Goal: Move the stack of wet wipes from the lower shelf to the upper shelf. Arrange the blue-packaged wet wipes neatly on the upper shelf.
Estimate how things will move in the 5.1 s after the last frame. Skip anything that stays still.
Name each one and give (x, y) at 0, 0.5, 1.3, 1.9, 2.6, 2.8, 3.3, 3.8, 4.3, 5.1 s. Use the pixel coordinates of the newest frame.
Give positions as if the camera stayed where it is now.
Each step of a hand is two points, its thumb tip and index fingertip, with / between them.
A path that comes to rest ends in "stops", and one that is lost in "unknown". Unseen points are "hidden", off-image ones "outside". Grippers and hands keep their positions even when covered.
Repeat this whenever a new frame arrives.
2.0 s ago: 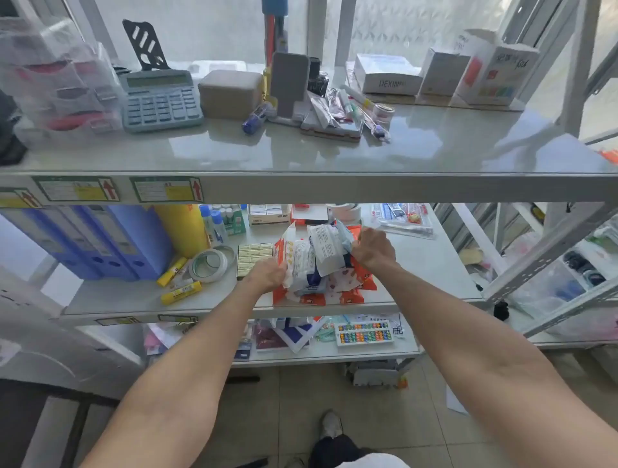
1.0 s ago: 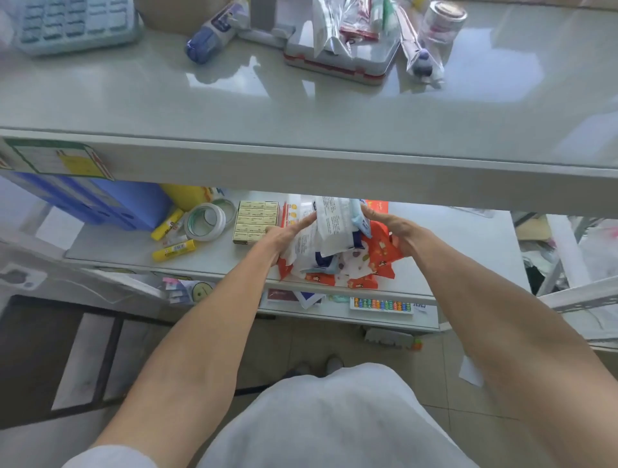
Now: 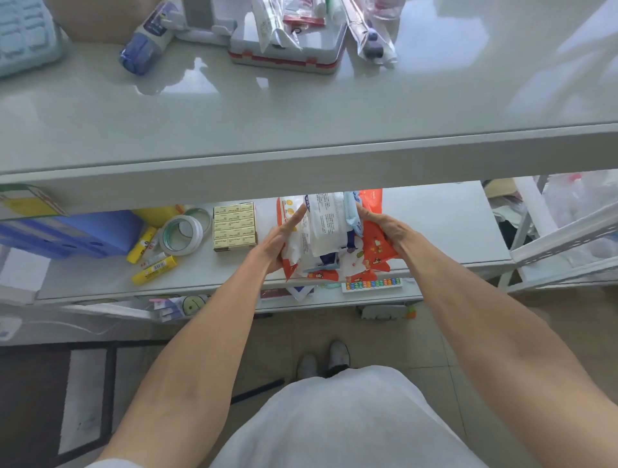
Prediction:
small light-blue wipes pack: (351, 211) (507, 269) outside outside outside outside outside outside outside outside
purple and white wipes pack: (325, 222) (460, 259) outside outside outside outside outside outside outside outside
purple and white wipes pack: (309, 251) (422, 279) outside outside outside outside outside outside outside outside
orange and white wipes pack: (369, 239) (499, 301) outside outside outside outside outside outside outside outside
orange and white wipes pack: (289, 212) (435, 227) outside outside outside outside outside outside outside outside
orange and white wipes pack: (371, 200) (530, 266) outside outside outside outside outside outside outside outside
left hand: (310, 209)/(306, 219) (462, 245)/(442, 247) outside outside outside outside outside outside outside outside
right hand: (352, 208)/(350, 226) (499, 269)/(476, 278) outside outside outside outside outside outside outside outside

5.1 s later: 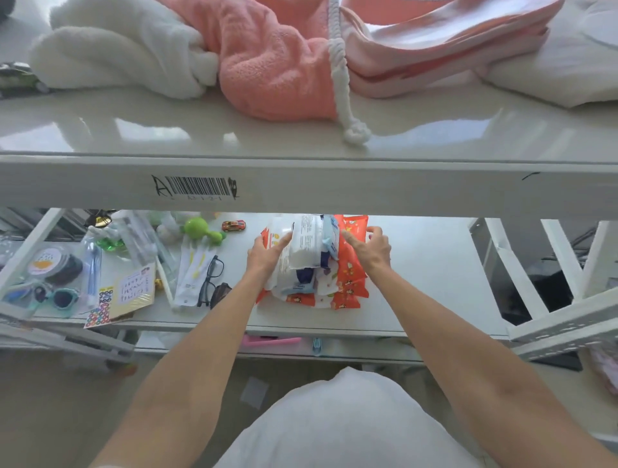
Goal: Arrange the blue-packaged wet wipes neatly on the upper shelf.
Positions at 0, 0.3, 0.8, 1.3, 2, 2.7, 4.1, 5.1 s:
small light-blue wipes pack: (330, 237) (328, 231) (343, 217) (437, 268) (477, 286) (473, 291) stops
orange and white wipes pack: (347, 262) (343, 276) (345, 242) stops
orange and white wipes pack: (273, 238) (276, 239) (264, 260) stops
orange and white wipes pack: (356, 229) (357, 221) (361, 240) stops
left hand: (292, 228)/(265, 236) (288, 237)/(270, 233) (356, 214)/(340, 216) (429, 279)/(427, 275) (475, 316)/(469, 291) (300, 245)/(280, 245) (310, 259)/(299, 238) (288, 290)/(284, 306)
right hand: (342, 227)/(364, 231) (317, 226)/(334, 241) (340, 224)/(337, 238) (428, 276)/(444, 263) (467, 325)/(479, 302) (325, 258)/(322, 253) (310, 300)/(304, 310) (310, 310)/(316, 313)

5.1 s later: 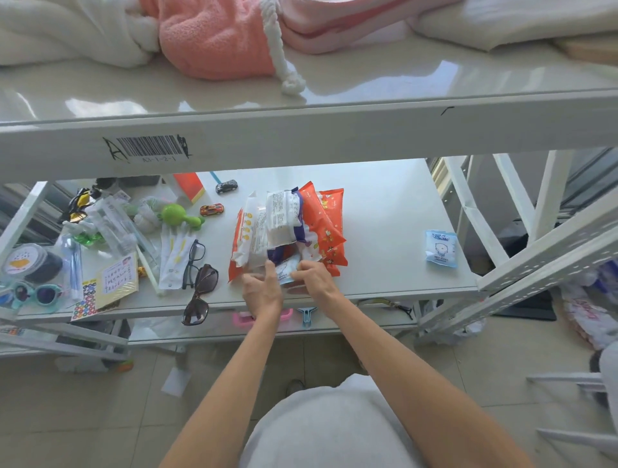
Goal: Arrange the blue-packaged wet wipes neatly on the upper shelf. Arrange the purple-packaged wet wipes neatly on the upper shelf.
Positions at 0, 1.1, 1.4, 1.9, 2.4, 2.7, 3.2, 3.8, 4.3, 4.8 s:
small light-blue wipes pack: (441, 249) (443, 246) (443, 245) (452, 240) (453, 248) stops
small light-blue wipes pack: (287, 271) (389, 241) (408, 243) (418, 245) (423, 247) stops
purple and white wipes pack: (284, 218) (284, 218) (284, 218) (284, 218) (281, 213) (283, 207) (332, 195) (388, 238) stops
purple and white wipes pack: (267, 252) (267, 252) (267, 252) (267, 252) (267, 252) (267, 252) (267, 252) (267, 252) (267, 252) (277, 218)
left hand: (268, 263)/(266, 280) (393, 266)/(390, 245) (411, 269)/(415, 245) (408, 264)/(410, 248) (279, 221)/(260, 226) (289, 216)/(273, 220) (334, 219)/(320, 191) (387, 253)/(377, 236) (383, 255)/(376, 236) (284, 234)/(267, 223)
right hand: (289, 279)/(295, 281) (431, 264)/(434, 246) (442, 262)/(438, 249) (434, 249)/(431, 239) (293, 216)/(298, 224) (291, 206)/(293, 230) (312, 184)/(315, 205) (390, 240)/(385, 251) (392, 246)/(395, 243) (338, 212)/(333, 205)

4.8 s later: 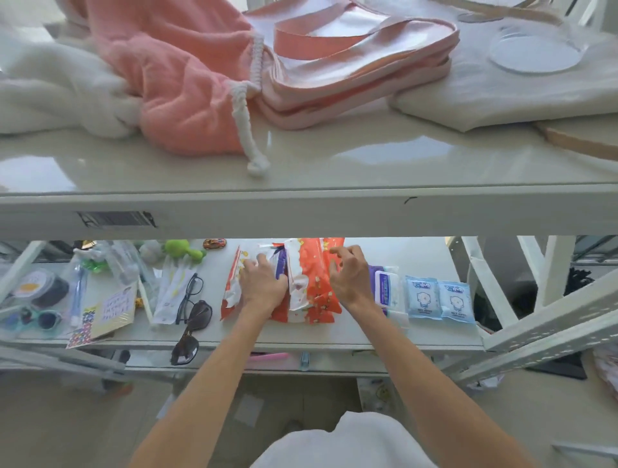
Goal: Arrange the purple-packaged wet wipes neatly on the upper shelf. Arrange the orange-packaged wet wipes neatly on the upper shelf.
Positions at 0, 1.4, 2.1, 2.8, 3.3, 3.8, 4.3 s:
purple and white wipes pack: (271, 262) (362, 289) (365, 282) (352, 294) (314, 293) stops
orange and white wipes pack: (308, 275) (308, 275) (308, 275) (308, 275) (263, 261) (341, 280) (300, 279)
orange and white wipes pack: (233, 284) (233, 284) (233, 284) (233, 284) (238, 275) (240, 264) (343, 257)
left hand: (280, 277)/(264, 263) (367, 280)/(346, 271) (355, 303)/(333, 263) (322, 277)/(318, 265) (252, 289)/(250, 270) (257, 291)/(232, 268) (343, 288)/(329, 257)
right hand: (334, 258)/(331, 251) (371, 297)/(393, 289) (378, 297)/(405, 286) (365, 287)/(370, 280) (275, 263)/(285, 275) (366, 292)/(378, 307) (327, 259)/(327, 270)

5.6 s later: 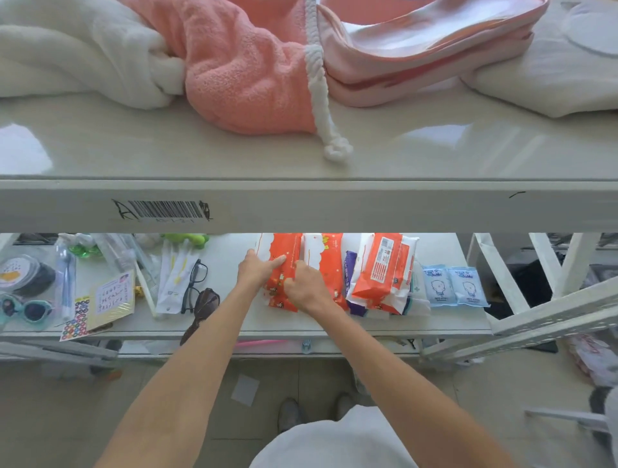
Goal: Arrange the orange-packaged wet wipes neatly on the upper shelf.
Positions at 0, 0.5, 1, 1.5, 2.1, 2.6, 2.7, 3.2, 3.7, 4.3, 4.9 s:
orange and white wipes pack: (398, 300) (398, 300) (398, 300) (398, 300) (398, 300) (398, 300) (398, 300) (360, 288) (350, 272) (224, 303) (244, 299)
orange and white wipes pack: (382, 266) (382, 266) (382, 266) (379, 266) (312, 245) (302, 274) (302, 274) (309, 277) stops
orange and white wipes pack: (280, 262) (261, 265) (271, 265) (266, 269) (262, 270) (262, 271) (261, 270) (270, 265) (271, 268) hidden hidden
orange and white wipes pack: (325, 261) (325, 261) (305, 259) (301, 283) (301, 283) hidden hidden hidden hidden hidden hidden
left hand: (284, 256)/(258, 258) (264, 280)/(251, 281) (282, 283)/(247, 261) (291, 285)/(244, 274) (289, 281)/(236, 271) (274, 278)/(246, 273) (274, 278)/(247, 273) (282, 271)/(259, 266) (273, 277)/(264, 269) (265, 270)/(246, 255) (275, 262)/(269, 273)
right hand: (291, 278)/(289, 272) (283, 290)/(281, 291) (295, 276)/(302, 259) (371, 260)/(408, 270) (312, 274)/(321, 244) (301, 272)/(330, 258) (301, 271)/(333, 259) (334, 253)/(349, 242) (372, 248)/(379, 263) (283, 276)/(293, 282) (311, 267)/(328, 274)

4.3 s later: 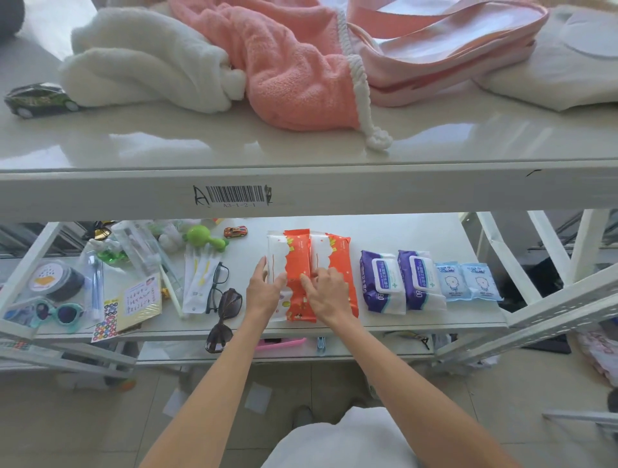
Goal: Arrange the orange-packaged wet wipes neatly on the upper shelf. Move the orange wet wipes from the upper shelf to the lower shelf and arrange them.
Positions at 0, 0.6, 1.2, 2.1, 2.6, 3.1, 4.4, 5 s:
orange and white wipes pack: (290, 268) (293, 274) (287, 280) outside outside outside outside outside
orange and white wipes pack: (333, 262) (331, 269) (336, 268) outside outside outside outside outside
left hand: (287, 269)/(267, 256) (296, 261)/(288, 273) (288, 265)/(293, 270) outside outside outside outside outside
right hand: (304, 274)/(312, 280) (329, 266)/(344, 273) (317, 268)/(322, 268) outside outside outside outside outside

